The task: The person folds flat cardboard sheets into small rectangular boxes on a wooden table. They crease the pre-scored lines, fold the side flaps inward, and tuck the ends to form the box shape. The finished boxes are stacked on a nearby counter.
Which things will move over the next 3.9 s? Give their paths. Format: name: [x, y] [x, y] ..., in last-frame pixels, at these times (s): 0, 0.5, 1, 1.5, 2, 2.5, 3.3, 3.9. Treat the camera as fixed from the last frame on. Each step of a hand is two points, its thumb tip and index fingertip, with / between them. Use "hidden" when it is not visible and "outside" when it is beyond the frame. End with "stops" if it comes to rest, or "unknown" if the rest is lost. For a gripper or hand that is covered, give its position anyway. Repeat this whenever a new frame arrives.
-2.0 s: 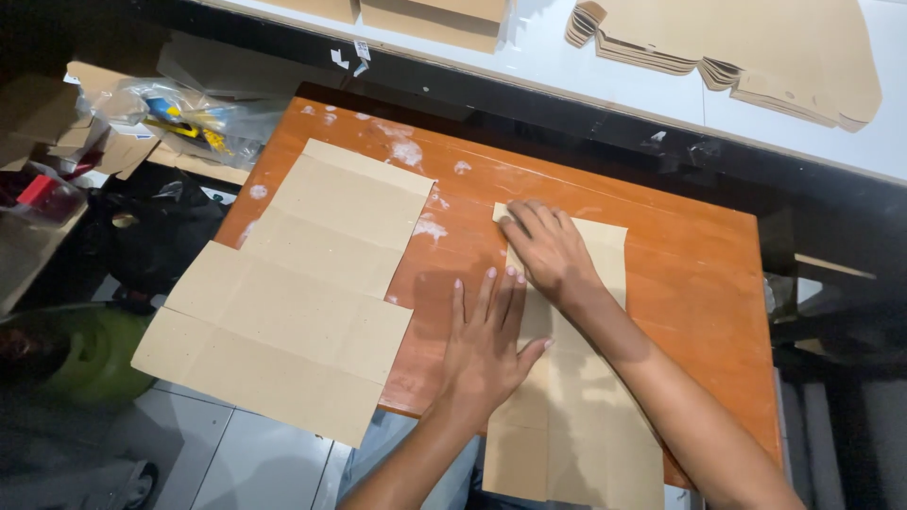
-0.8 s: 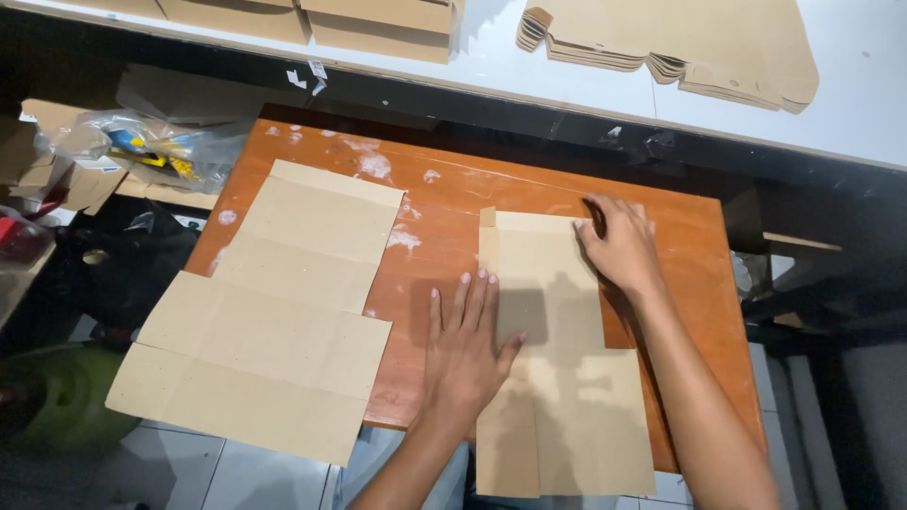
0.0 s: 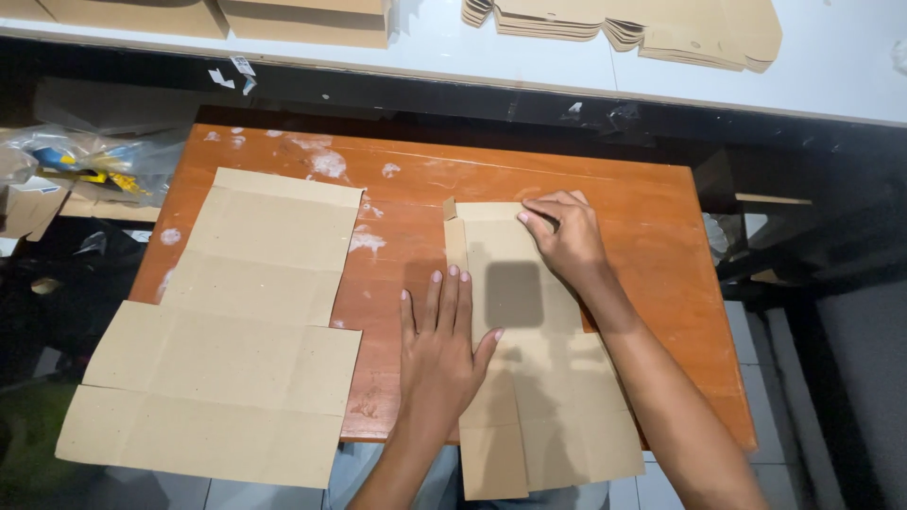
brown cardboard box blank: [529, 337] [525, 339] [523, 332] [521, 333] [507, 333] [507, 348] [492, 341] [492, 342]
left hand: [499, 328]/[465, 275] [498, 324]/[463, 274] [485, 319]/[452, 271] [485, 319]/[452, 273] [485, 321]/[450, 275] [485, 320]/[455, 277] [472, 322]/[462, 284] [513, 347]/[516, 311]
right hand: [523, 215]/[525, 205] [525, 241]/[527, 205] [529, 242]/[548, 177] [534, 227]/[524, 202] [526, 278]/[511, 258] [538, 350]/[530, 315] [527, 317]/[536, 289] [537, 300]/[535, 266]

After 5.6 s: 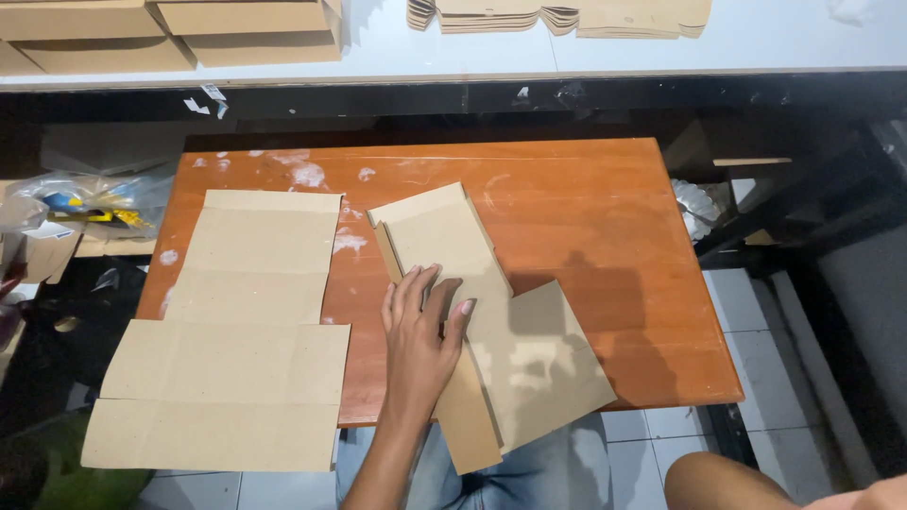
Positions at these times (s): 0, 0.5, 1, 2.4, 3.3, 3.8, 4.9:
brown cardboard box blank: [471, 319] [470, 318] [470, 320] [461, 319] [462, 319] [468, 317] [452, 311]
left hand: [469, 302]/[460, 283] [466, 301]/[458, 284] [463, 304]/[458, 287] [508, 389]/[492, 323] [501, 374]/[486, 324] [502, 373]/[487, 321] [494, 370]/[476, 328]

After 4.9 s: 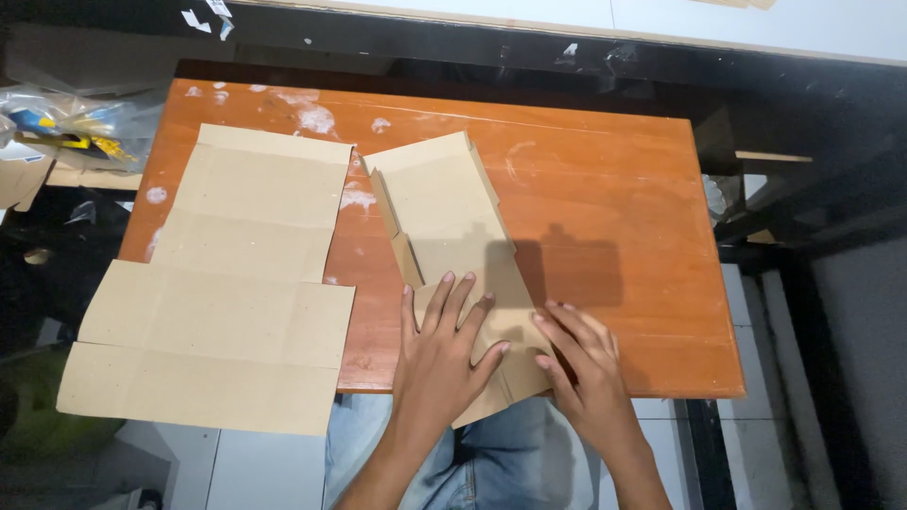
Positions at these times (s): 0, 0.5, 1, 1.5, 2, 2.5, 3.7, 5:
brown cardboard box blank: [468, 278] [465, 276] [465, 283] [461, 274] [457, 278] [456, 256] [484, 291] [474, 281]
left hand: [508, 342]/[492, 298] [504, 338]/[490, 298] [506, 353]/[497, 298] [462, 378]/[483, 333] [498, 429]/[463, 355] [419, 323]/[390, 253] [431, 277]/[403, 227] [416, 258]/[402, 218]
right hand: [542, 358]/[532, 323] [540, 390]/[537, 334] [571, 426]/[558, 403] [533, 394]/[540, 338] [515, 344]/[511, 284] [534, 291]/[530, 214] [535, 293]/[517, 261] [529, 270]/[546, 186]

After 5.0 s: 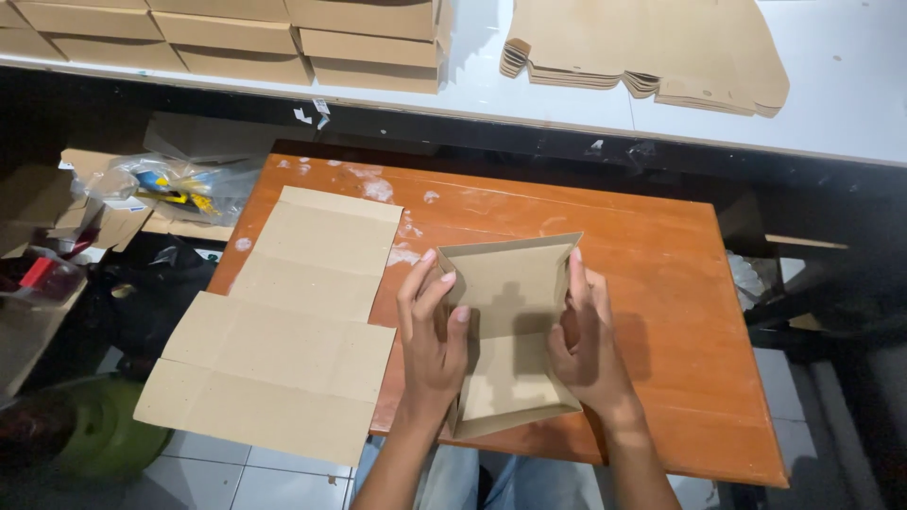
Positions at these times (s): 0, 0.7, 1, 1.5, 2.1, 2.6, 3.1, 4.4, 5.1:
brown cardboard box blank: [510, 333] [504, 341] [499, 341] [501, 351] [509, 363] [510, 359] [511, 354] [518, 346] [509, 334]
left hand: [462, 307]/[452, 273] [434, 298]/[429, 256] [421, 290]/[439, 263] [417, 336]/[451, 303] [447, 423]/[480, 404] [457, 433]/[486, 423] [463, 416]/[476, 411] [488, 420]/[492, 404] [473, 392]/[488, 363]
right hand: [561, 329]/[578, 254] [580, 313]/[558, 281] [592, 423]/[585, 308] [558, 387]/[556, 330] [558, 377]/[557, 358] [570, 374]/[573, 331] [594, 376]/[582, 343] [592, 368]/[588, 349] [582, 356]/[579, 332]

